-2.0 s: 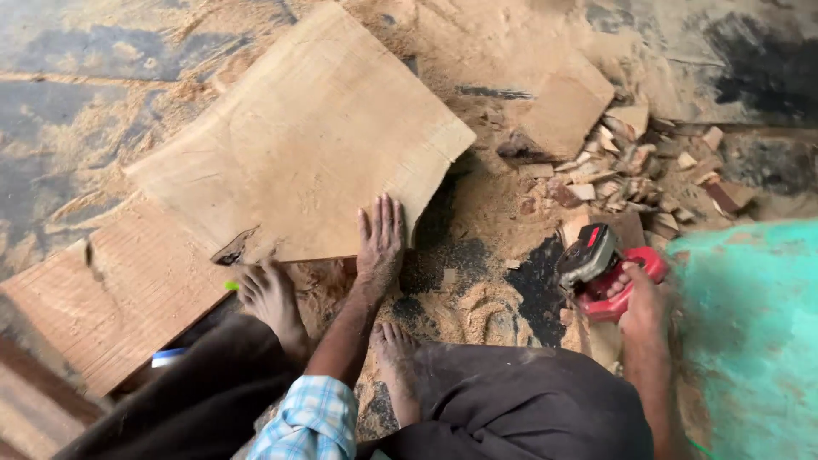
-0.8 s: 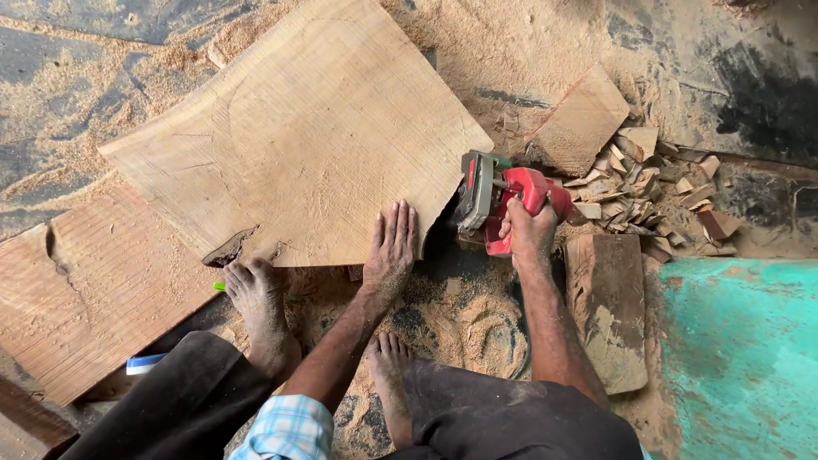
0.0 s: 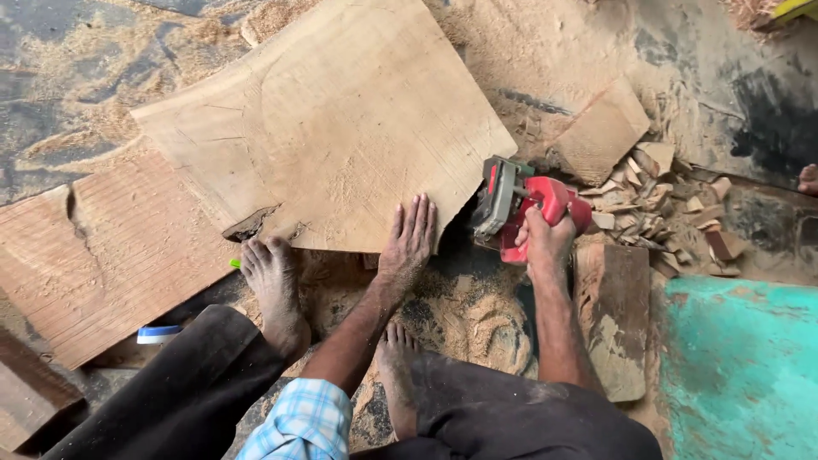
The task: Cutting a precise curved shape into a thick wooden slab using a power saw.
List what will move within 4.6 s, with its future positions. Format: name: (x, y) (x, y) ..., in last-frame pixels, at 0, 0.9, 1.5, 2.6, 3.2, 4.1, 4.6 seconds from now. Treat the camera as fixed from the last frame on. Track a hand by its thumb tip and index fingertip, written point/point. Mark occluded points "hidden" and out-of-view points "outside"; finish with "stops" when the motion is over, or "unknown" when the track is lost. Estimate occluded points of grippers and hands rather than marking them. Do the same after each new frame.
red handheld circular saw: (529, 210) (534, 196) (537, 181) (537, 164) (544, 164) (545, 139) (599, 134)
right hand: (532, 209)/(534, 207) (539, 191)/(541, 190) (546, 178)/(549, 176) (547, 162)/(550, 163) (553, 164)/(552, 164) (556, 137)/(557, 137) (627, 135)/(625, 138)

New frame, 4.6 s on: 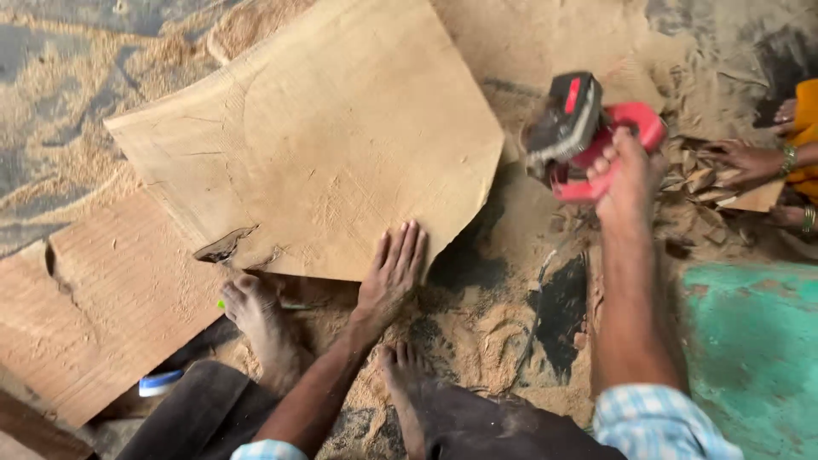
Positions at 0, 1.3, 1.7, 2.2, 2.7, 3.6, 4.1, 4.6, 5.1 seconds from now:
large pale wooden slab: (317, 147) (300, 156) (295, 152) (301, 152) (317, 159) (264, 159) (280, 160) (287, 151) (290, 159)
red handheld circular saw: (591, 135) (516, 246) (515, 228) (509, 227) (514, 221) (503, 197) (498, 185) (511, 184) (632, 278)
left hand: (416, 264)/(422, 233) (399, 246)/(394, 216) (397, 245)/(394, 214) (389, 247)/(391, 215) (398, 261)/(395, 225) (379, 247)/(363, 213) (371, 255)/(366, 224) (381, 256)/(380, 224) (363, 266)/(377, 235)
right hand: (620, 134)/(619, 137) (524, 243)/(525, 239) (524, 226)/(527, 223) (514, 224)/(520, 223) (524, 219)/(529, 216) (205, 152)/(193, 153) (518, 185)/(507, 181) (518, 181)/(520, 183) (673, 286)/(667, 285)

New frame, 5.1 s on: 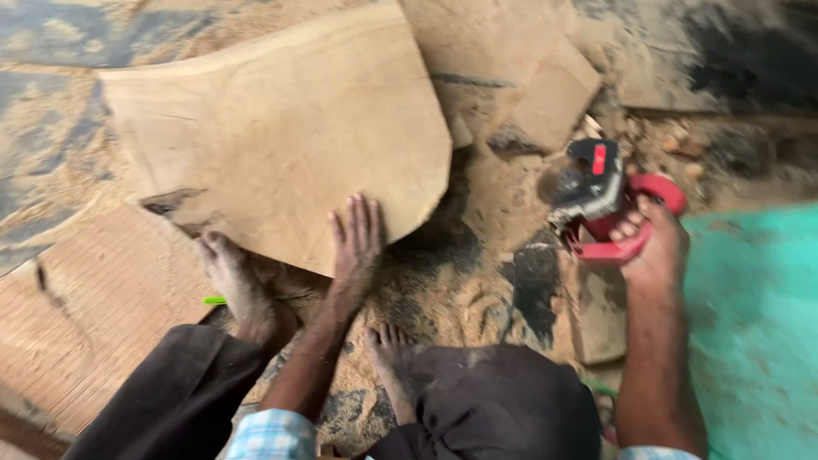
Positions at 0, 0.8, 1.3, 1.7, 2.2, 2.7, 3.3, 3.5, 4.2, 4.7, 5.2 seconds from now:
large pale wooden slab: (288, 141) (341, 124) (351, 129) (348, 155) (360, 151) (346, 145) (350, 150) (348, 165) (347, 143) (340, 157) (326, 152)
red handheld circular saw: (611, 204) (657, 252) (644, 253) (640, 257) (643, 255) (640, 250) (651, 257) (647, 259) (651, 254) (666, 248) (666, 248)
small wedge-shaped wood offcut: (460, 132) (460, 132) (460, 132) (460, 132) (460, 132) (460, 132) (460, 132) (460, 132) (460, 132) (460, 132) (480, 138)
left hand: (366, 233)/(374, 200) (382, 262)/(366, 212) (443, 257)/(421, 197) (430, 237)/(436, 200) (310, 216)/(252, 209) (278, 222)/(266, 231) (327, 237)/(328, 248) (397, 267)/(394, 286) (329, 303)/(351, 251) (381, 294)/(395, 253) (389, 279)/(393, 244)
right hand: (649, 204)/(645, 205) (684, 251)/(684, 252) (653, 258)/(653, 255) (652, 259)/(655, 260) (665, 266)/(673, 250) (657, 255)/(660, 256) (667, 259)/(669, 258) (663, 259)/(665, 256) (665, 261)/(670, 252) (634, 233)/(664, 209) (502, 131)/(492, 105)

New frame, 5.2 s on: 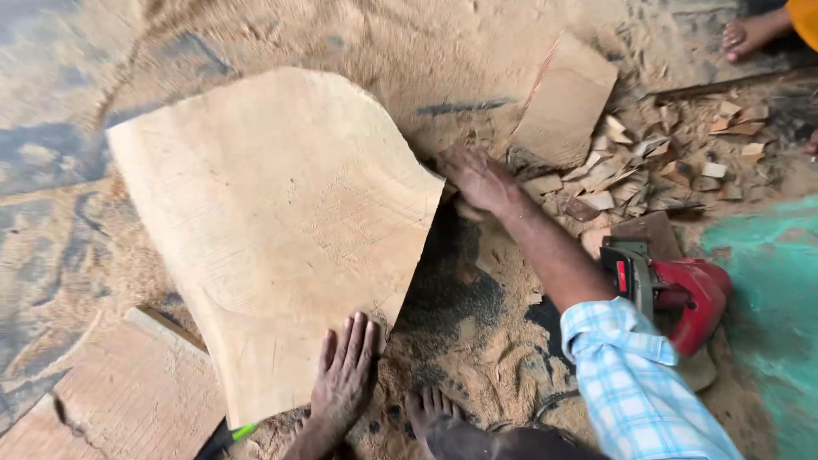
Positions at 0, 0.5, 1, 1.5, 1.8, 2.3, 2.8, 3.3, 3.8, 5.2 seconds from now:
large pale wooden slab: (281, 230) (277, 208) (272, 237) (278, 249) (264, 260) (248, 267) (249, 244) (266, 233) (264, 234) (273, 254)
red handheld circular saw: (665, 294) (665, 294) (665, 294) (649, 296) (642, 312) (634, 316) (613, 300) (507, 269) (461, 248) (438, 209)
small wedge-shaped wood offcut: (452, 181) (530, 132) (521, 149) (521, 149) (521, 149) (521, 149) hidden hidden hidden hidden
left hand: (368, 359)/(367, 321) (374, 358)/(370, 321) (366, 357)/(386, 321) (422, 359)/(393, 302) (374, 328)/(374, 290) (366, 332)/(364, 298) (357, 318)/(361, 281) (371, 311)/(366, 277) (381, 311)/(366, 278) (387, 311)/(362, 279)
right hand: (475, 171)/(461, 145) (545, 144)/(544, 110) (522, 198)/(524, 208) (669, 293)/(721, 285) (654, 319)/(666, 292) (649, 323)/(654, 314) (628, 297)/(633, 289) (519, 264)/(524, 259) (462, 245)/(465, 238) (450, 207)/(451, 202)

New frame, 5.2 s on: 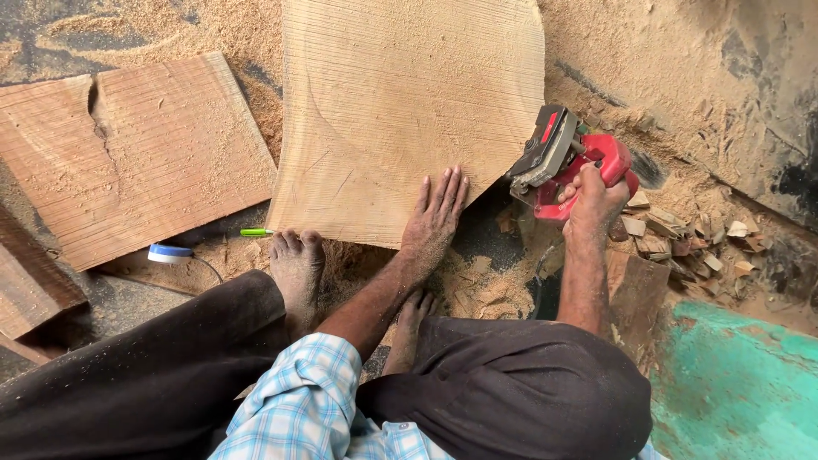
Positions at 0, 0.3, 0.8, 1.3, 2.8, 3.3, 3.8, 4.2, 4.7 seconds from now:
large pale wooden slab: (406, 109) (408, 110) (407, 112) (412, 110) (446, 121) (446, 121) (450, 121) (454, 130) (460, 125)
red handheld circular saw: (570, 164) (576, 156) (585, 144) (597, 123) (656, 359) (649, 336) (647, 361) (647, 363) (643, 350)
left hand: (458, 220)/(466, 179) (459, 220)/(467, 179) (460, 223)/(468, 180) (458, 222)/(469, 181) (359, 168)/(355, 107) (247, 46)/outside (386, 234)/(428, 209) (476, 261)/(512, 221) (474, 234)/(519, 195)
right hand: (589, 166)/(589, 164) (593, 157)/(593, 155) (602, 145)/(601, 142) (611, 124)/(611, 122) (663, 361)/(664, 361) (652, 342)/(658, 343) (657, 367)/(666, 359) (655, 369)/(659, 366) (647, 355)/(650, 351)

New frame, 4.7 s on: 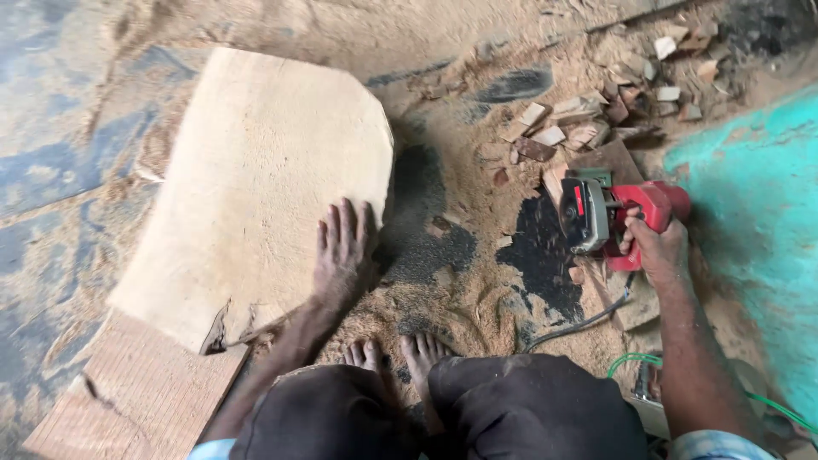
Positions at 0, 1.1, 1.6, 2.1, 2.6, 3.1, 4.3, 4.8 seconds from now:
large pale wooden slab: (256, 198) (130, 126) (254, 205) (261, 191) (270, 194) (258, 195) (271, 197) (267, 186)
red handheld circular saw: (621, 220) (624, 220) (623, 228) (624, 217) (630, 224) (633, 222) (627, 210) (653, 220)
left hand: (368, 255)/(362, 199) (95, 154)/(75, 118) (395, 290)/(365, 225) (387, 275)/(364, 231) (273, 309)/(219, 304) (150, 291)/(119, 292) (350, 321)/(361, 325) (354, 337)/(346, 280)
right hand: (628, 221)/(629, 215) (630, 217)/(630, 215) (637, 229)/(637, 225) (642, 221)/(644, 216) (650, 223)/(649, 223) (655, 224)/(655, 224) (646, 213)/(646, 213) (667, 219)/(669, 217)

